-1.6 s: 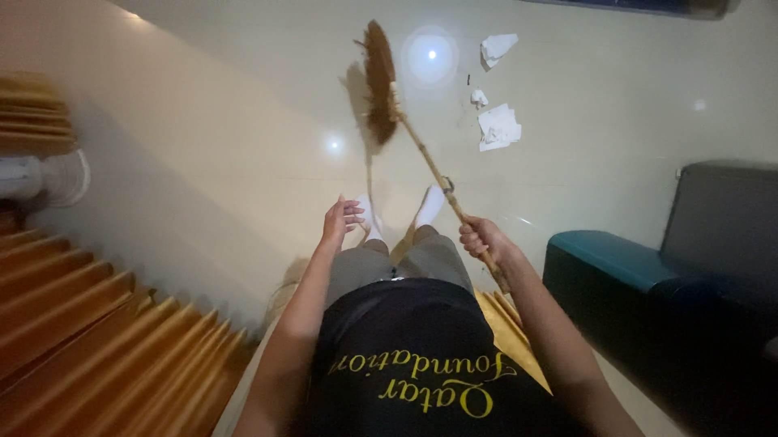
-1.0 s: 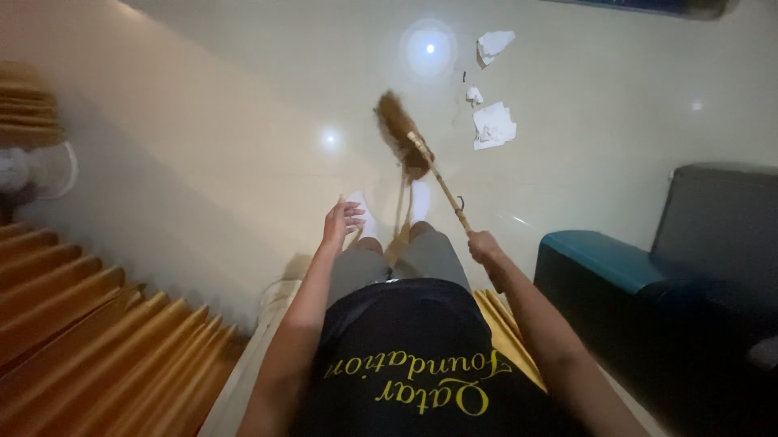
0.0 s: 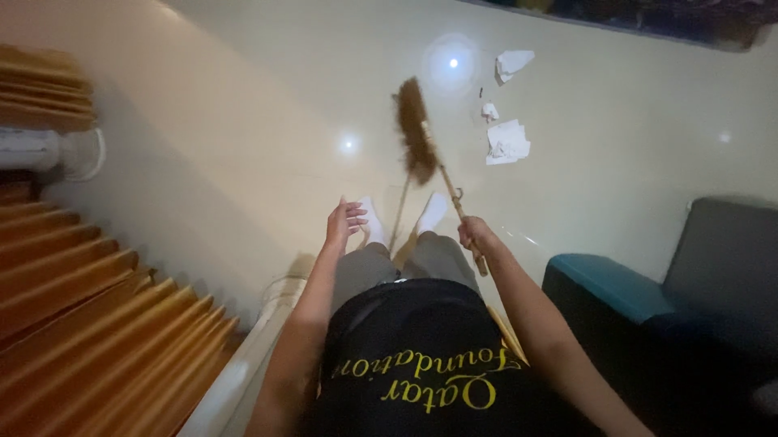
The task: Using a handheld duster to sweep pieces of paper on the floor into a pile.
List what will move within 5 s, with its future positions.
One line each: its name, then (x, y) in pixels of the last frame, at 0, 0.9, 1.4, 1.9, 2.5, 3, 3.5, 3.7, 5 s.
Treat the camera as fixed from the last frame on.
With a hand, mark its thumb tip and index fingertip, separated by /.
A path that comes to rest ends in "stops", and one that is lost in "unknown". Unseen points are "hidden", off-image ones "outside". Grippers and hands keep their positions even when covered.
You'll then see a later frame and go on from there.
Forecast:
brown bristle broom with wooden handle: (435, 153) (402, 167) (433, 156) (436, 124) (532, 114) (460, 89) (473, 66) (407, 24) (440, 32)
left hand: (343, 197)/(361, 205) (341, 192)/(357, 199) (344, 183)/(359, 191) (371, 160)/(382, 172) (424, 125)/(434, 137) (397, 111)/(408, 126) (349, 57)/(365, 76) (342, 51)/(358, 71) (425, 35)/(433, 53)
right hand: (460, 214)/(460, 225) (438, 227)/(440, 240) (435, 222)/(434, 235) (467, 189)/(464, 201) (535, 188)/(535, 194) (476, 147)/(484, 156) (464, 135)/(465, 141) (415, 104)/(424, 115) (456, 95)/(464, 103)

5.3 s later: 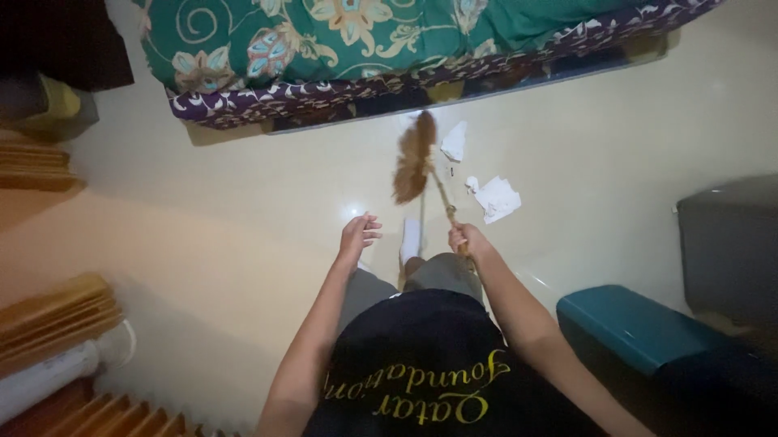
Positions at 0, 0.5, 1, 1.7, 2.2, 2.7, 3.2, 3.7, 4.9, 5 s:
brown bristle broom with wooden handle: (434, 172) (405, 179) (414, 193) (323, 219) (415, 205) (366, 218) (448, 225) (381, 271) (490, 314) (497, 302)
left hand: (366, 214)/(376, 219) (353, 231)/(365, 234) (328, 250)/(341, 253) (315, 279)/(330, 280) (337, 278)/(351, 279) (364, 278)/(377, 278) (386, 291)/(398, 291) (388, 334)/(400, 331) (441, 366)/(451, 365) (445, 364)/(454, 362)
right hand: (453, 221)/(456, 229) (432, 244)/(440, 254) (439, 239)/(439, 247) (369, 265)/(373, 276) (427, 265)/(426, 276) (414, 269)/(421, 279) (466, 279)/(469, 295) (423, 314)/(431, 326) (527, 356)/(528, 369) (530, 352)/(533, 362)

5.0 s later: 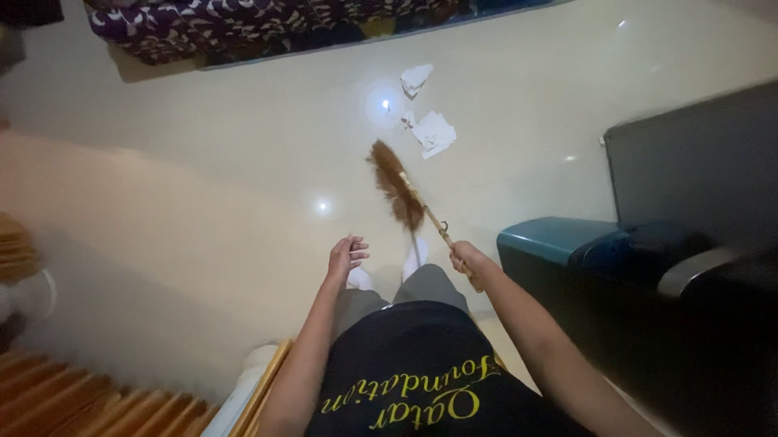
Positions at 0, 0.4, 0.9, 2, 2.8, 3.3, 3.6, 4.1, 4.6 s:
brown bristle broom with wooden handle: (416, 198) (403, 189) (417, 201) (503, 284) (499, 299) (466, 251) (470, 265) (467, 215) (433, 115)
left hand: (350, 236)/(362, 239) (360, 226)/(374, 230) (359, 227)/(373, 230) (414, 203)/(416, 214) (456, 205)/(449, 217) (449, 194)/(440, 205) (448, 192)/(439, 203) (435, 171)/(431, 182) (377, 141)/(383, 155)
right hand: (450, 247)/(452, 253) (433, 249)/(437, 258) (461, 239)/(466, 245) (483, 321)/(473, 331) (452, 343)/(439, 351) (421, 292)/(411, 293) (410, 321)/(404, 324) (436, 236)/(434, 245) (420, 198)/(417, 208)

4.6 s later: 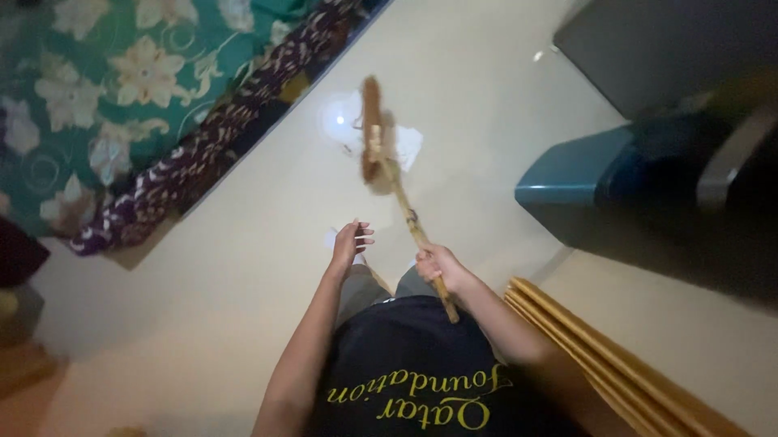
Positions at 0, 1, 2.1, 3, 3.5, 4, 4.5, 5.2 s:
brown bristle broom with wooden handle: (387, 168) (351, 139) (343, 97) (360, 108) (317, 149) (367, 205) (434, 140) (373, 165)
medium folded white paper piece: (353, 103) (353, 103) (373, 73) (389, 71) stops
left hand: (354, 221)/(367, 226) (253, 208)/(271, 210) (263, 192)/(288, 191) (288, 207)/(307, 205) (306, 233)/(321, 229) (356, 280)/(369, 273) (386, 239)/(397, 234) (384, 230)/(396, 223)
right hand: (422, 244)/(426, 256) (391, 184)/(389, 195) (383, 133)/(386, 133) (416, 138)/(419, 145) (385, 174)/(397, 176) (419, 220)/(429, 224) (489, 160)/(495, 170) (434, 172)/(446, 172)

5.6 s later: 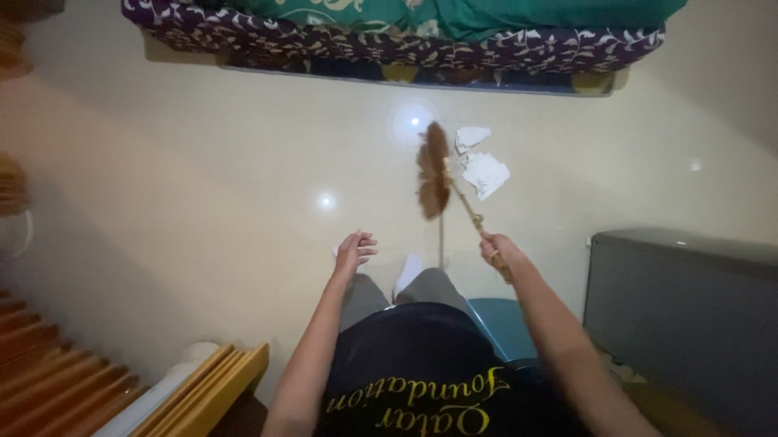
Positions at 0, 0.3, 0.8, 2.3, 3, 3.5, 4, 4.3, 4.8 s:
brown bristle broom with wooden handle: (452, 185) (492, 180) (389, 141) (427, 126) (500, 136) (389, 133) (480, 133) (388, 94) (403, 118)
large white paper piece: (486, 175) (517, 170) (526, 159) stops
medium folded white paper piece: (470, 138) (511, 132) (520, 122) stops
left hand: (358, 231)/(371, 236) (364, 215)/(376, 222) (361, 176)/(371, 185) (384, 153)/(397, 171) (385, 149)/(395, 167) (363, 154)/(375, 169) (363, 158)/(375, 172) (344, 169)/(359, 182) (330, 177)/(344, 190)
right hand: (483, 233)/(488, 243) (498, 231)/(497, 237) (426, 191)/(425, 205) (451, 188)/(457, 196) (489, 199)/(490, 204) (410, 178)/(415, 185) (469, 191)/(473, 197) (411, 151)/(412, 159) (417, 166)/(421, 169)

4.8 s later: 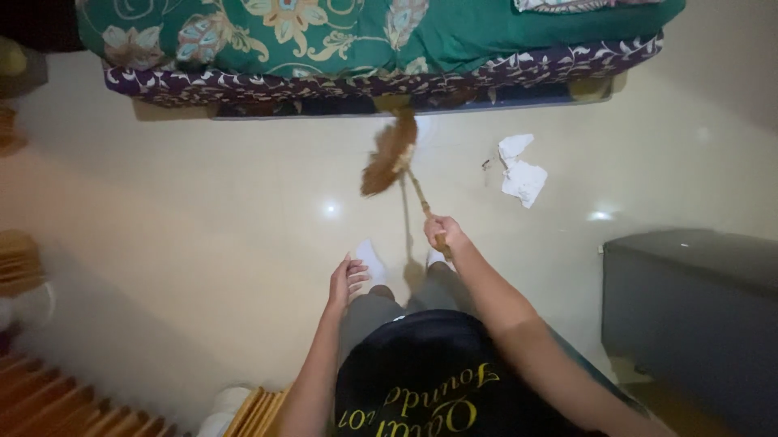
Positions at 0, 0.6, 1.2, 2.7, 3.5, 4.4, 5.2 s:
brown bristle broom with wooden handle: (410, 171) (416, 183) (483, 171) (533, 167) (544, 210) (555, 218) (556, 230)
left hand: (347, 255)/(362, 262) (369, 234)/(381, 241) (418, 215)/(427, 227) (441, 218)/(448, 224) (411, 268)/(419, 270) (440, 265)/(445, 267) (493, 251)/(495, 254)
right hand: (429, 216)/(433, 222) (437, 232)/(446, 240) (497, 222)/(504, 231) (541, 238)/(546, 246) (545, 268)/(547, 280) (563, 283)/(569, 295) (575, 275)/(582, 289)

